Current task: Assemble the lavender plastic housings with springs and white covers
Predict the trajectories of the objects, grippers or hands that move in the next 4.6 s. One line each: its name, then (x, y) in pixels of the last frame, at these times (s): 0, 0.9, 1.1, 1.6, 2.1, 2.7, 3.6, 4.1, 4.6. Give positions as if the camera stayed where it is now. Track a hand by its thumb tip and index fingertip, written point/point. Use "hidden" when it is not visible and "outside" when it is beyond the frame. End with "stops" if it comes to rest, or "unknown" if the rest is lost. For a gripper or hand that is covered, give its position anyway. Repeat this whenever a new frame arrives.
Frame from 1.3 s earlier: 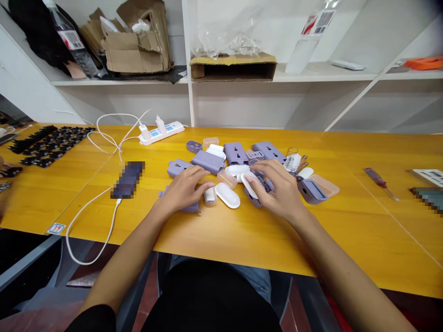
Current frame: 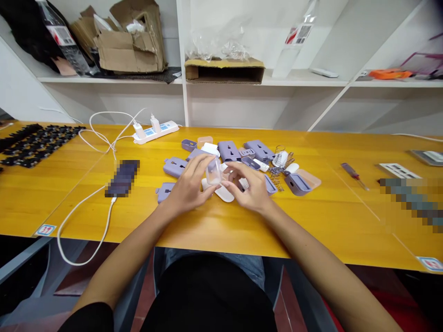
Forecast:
lavender plastic housing: (170, 193) (182, 195) (182, 195) (189, 179) (185, 166) (194, 160) (204, 160) stops
translucent pinkish cap: (214, 172) (208, 211) (207, 206) (213, 208) stops
white rounded insert: (206, 184) (206, 184) (206, 184) (206, 184) (195, 190) (226, 156) (245, 165) (234, 162) (230, 164)
left hand: (218, 184)/(218, 156) (187, 210)/(189, 191) (186, 208)/(186, 192) (195, 193)/(195, 174) (193, 178)/(190, 152) (211, 177)/(194, 145) (211, 168)/(220, 153) (209, 167)/(222, 151) (211, 167)/(223, 149)
right hand: (222, 182)/(223, 166) (206, 219)/(213, 205) (208, 215)/(217, 201) (209, 191)/(214, 192) (193, 198)/(194, 188) (221, 168)/(225, 146) (246, 165)/(243, 150) (234, 165)/(239, 155) (228, 169)/(236, 155)

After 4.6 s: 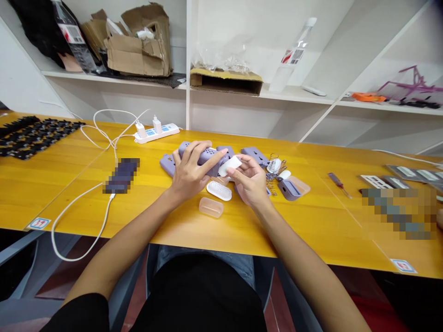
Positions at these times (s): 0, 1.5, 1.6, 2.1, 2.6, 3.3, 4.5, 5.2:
lavender plastic housing: (206, 161) (205, 168) (205, 168) (208, 169) (209, 169) (209, 167) (202, 179) (204, 177)
white rounded insert: (230, 166) (223, 171) (224, 171) (227, 169) (225, 171) (227, 172) (215, 182) (216, 180)
left hand: (212, 168)/(224, 151) (207, 176)/(220, 152) (207, 177)/(220, 153) (210, 178)/(221, 154) (209, 179)/(220, 155) (212, 173)/(216, 152) (212, 188)/(215, 179) (208, 183)/(214, 173)
right hand: (227, 170)/(235, 158) (221, 174)/(217, 159) (222, 174)/(218, 159) (224, 172)/(227, 159) (225, 173)/(224, 163) (223, 171)/(227, 162) (217, 188)/(209, 175) (217, 184)/(208, 172)

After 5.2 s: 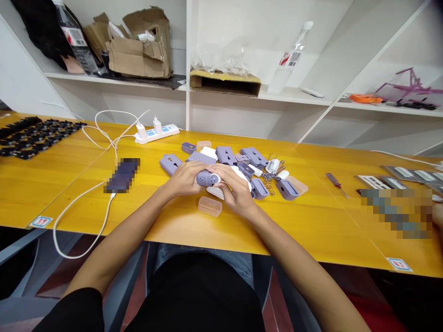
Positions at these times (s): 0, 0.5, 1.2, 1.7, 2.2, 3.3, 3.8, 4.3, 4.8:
lavender plastic housing: (204, 177) (204, 177) (203, 167) (194, 162) (201, 170) (211, 181) (210, 180) (212, 179) (212, 172)
translucent pinkish cap: (210, 207) (210, 207) (210, 207) (209, 206) hidden (228, 164) (227, 165) (226, 165) (221, 152)
white rounded insert: (215, 179) (215, 178) (217, 163) (194, 141) (207, 149) (226, 164) (225, 165) (225, 164) (221, 151)
left hand: (207, 182)/(213, 173) (207, 183)/(213, 173) (219, 180)/(216, 169) (207, 157)/(205, 157) (214, 168)/(212, 166) (221, 186)/(219, 177) (220, 184)/(219, 174) (222, 181)/(221, 172) (217, 167)/(218, 165)
right hand: (216, 184)/(207, 171) (217, 183)/(208, 165) (217, 178)/(223, 154) (211, 198)/(214, 194) unknown

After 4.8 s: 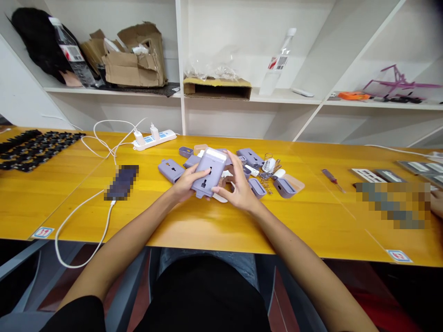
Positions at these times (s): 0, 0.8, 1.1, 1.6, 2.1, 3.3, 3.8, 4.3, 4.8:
lavender plastic housing: (209, 174) (210, 173) (213, 173) (218, 171) (214, 165) (191, 154) (198, 159) (197, 177) (194, 184)
translucent pinkish cap: (216, 155) hidden hidden hidden hidden (190, 172) (196, 178) (187, 195) (183, 198)
white rounded insert: (216, 154) hidden hidden hidden hidden (190, 171) (196, 177) (187, 194) (183, 197)
left hand: (213, 170)/(214, 168) (202, 179)/(213, 156) (202, 191)/(213, 156) (207, 183)/(212, 161) (215, 175)/(209, 166) (191, 147)/(195, 158) (203, 158)/(200, 162) (198, 180)/(192, 173) (195, 185)/(192, 183)
right hand: (212, 190)/(226, 150) (212, 195)/(224, 156) (216, 190)/(225, 156) (223, 182)/(225, 158) (239, 160)/(212, 173) (255, 171)/(256, 165) (268, 151)/(272, 150) (276, 148)/(279, 147) (268, 155)/(276, 154)

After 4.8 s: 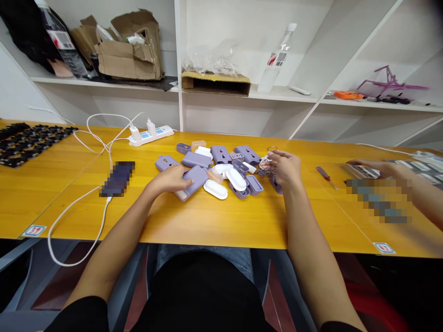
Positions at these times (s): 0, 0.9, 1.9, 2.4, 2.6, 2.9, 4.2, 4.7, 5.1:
lavender plastic housing: (193, 181) (183, 183) stops
metal wire spring: (271, 157) (270, 148) (226, 167) (223, 141) (220, 145) (216, 149) (206, 139) (201, 152) (198, 154)
metal wire spring: (266, 164) (265, 164) (237, 164) (234, 166) (234, 167) (233, 166) (231, 167) stops
left hand: (193, 182)/(190, 180) (221, 184)/(227, 175) (226, 177)/(225, 172) (223, 178)/(222, 172) (222, 177)/(220, 171) (221, 175)/(217, 170) (219, 173)/(215, 166) (216, 172)/(216, 172) (214, 174)/(217, 172)
right hand: (265, 153)/(273, 151) (273, 143)/(267, 141) (245, 160)/(242, 151) (239, 155)/(236, 155) (238, 156)/(235, 156) (237, 157)/(234, 154) (230, 167)/(231, 165) (226, 173)/(226, 166) (227, 173)/(227, 166)

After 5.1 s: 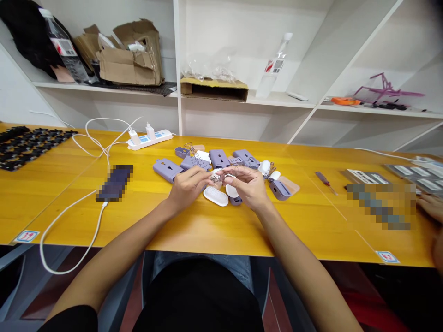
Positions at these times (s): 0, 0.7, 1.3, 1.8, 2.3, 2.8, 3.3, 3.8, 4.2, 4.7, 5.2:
metal wire spring: (195, 159) (195, 152) (200, 165) (202, 172) (206, 176) (203, 174) (202, 172) (205, 174) (212, 182) (209, 175) (210, 174)
metal wire spring: (228, 174) (248, 150) (235, 153) (240, 149) (249, 165) (253, 176) hidden hidden hidden hidden hidden
small lavender plastic plate: hidden hidden hidden hidden hidden (240, 172) (245, 173) (235, 174) (226, 183) (223, 172) (238, 159)
left hand: (211, 179)/(214, 177) (194, 168)/(199, 168) (202, 178)/(203, 172) (217, 194)/(220, 185) (222, 191)/(223, 171) (211, 177)/(214, 169) (209, 174)/(207, 166) (215, 181)/(212, 171) (213, 183)/(221, 182) (211, 175)/(209, 178) (213, 177)/(208, 179)
right hand: (225, 179)/(225, 171) (240, 161)/(238, 159) (238, 160)/(237, 161) (249, 156)/(252, 155) (240, 170)/(240, 167) (242, 176)/(243, 178) (246, 177)/(246, 179) (234, 179)/(236, 175) (221, 187)/(218, 188) (225, 178)/(230, 177) (239, 166)/(242, 157)

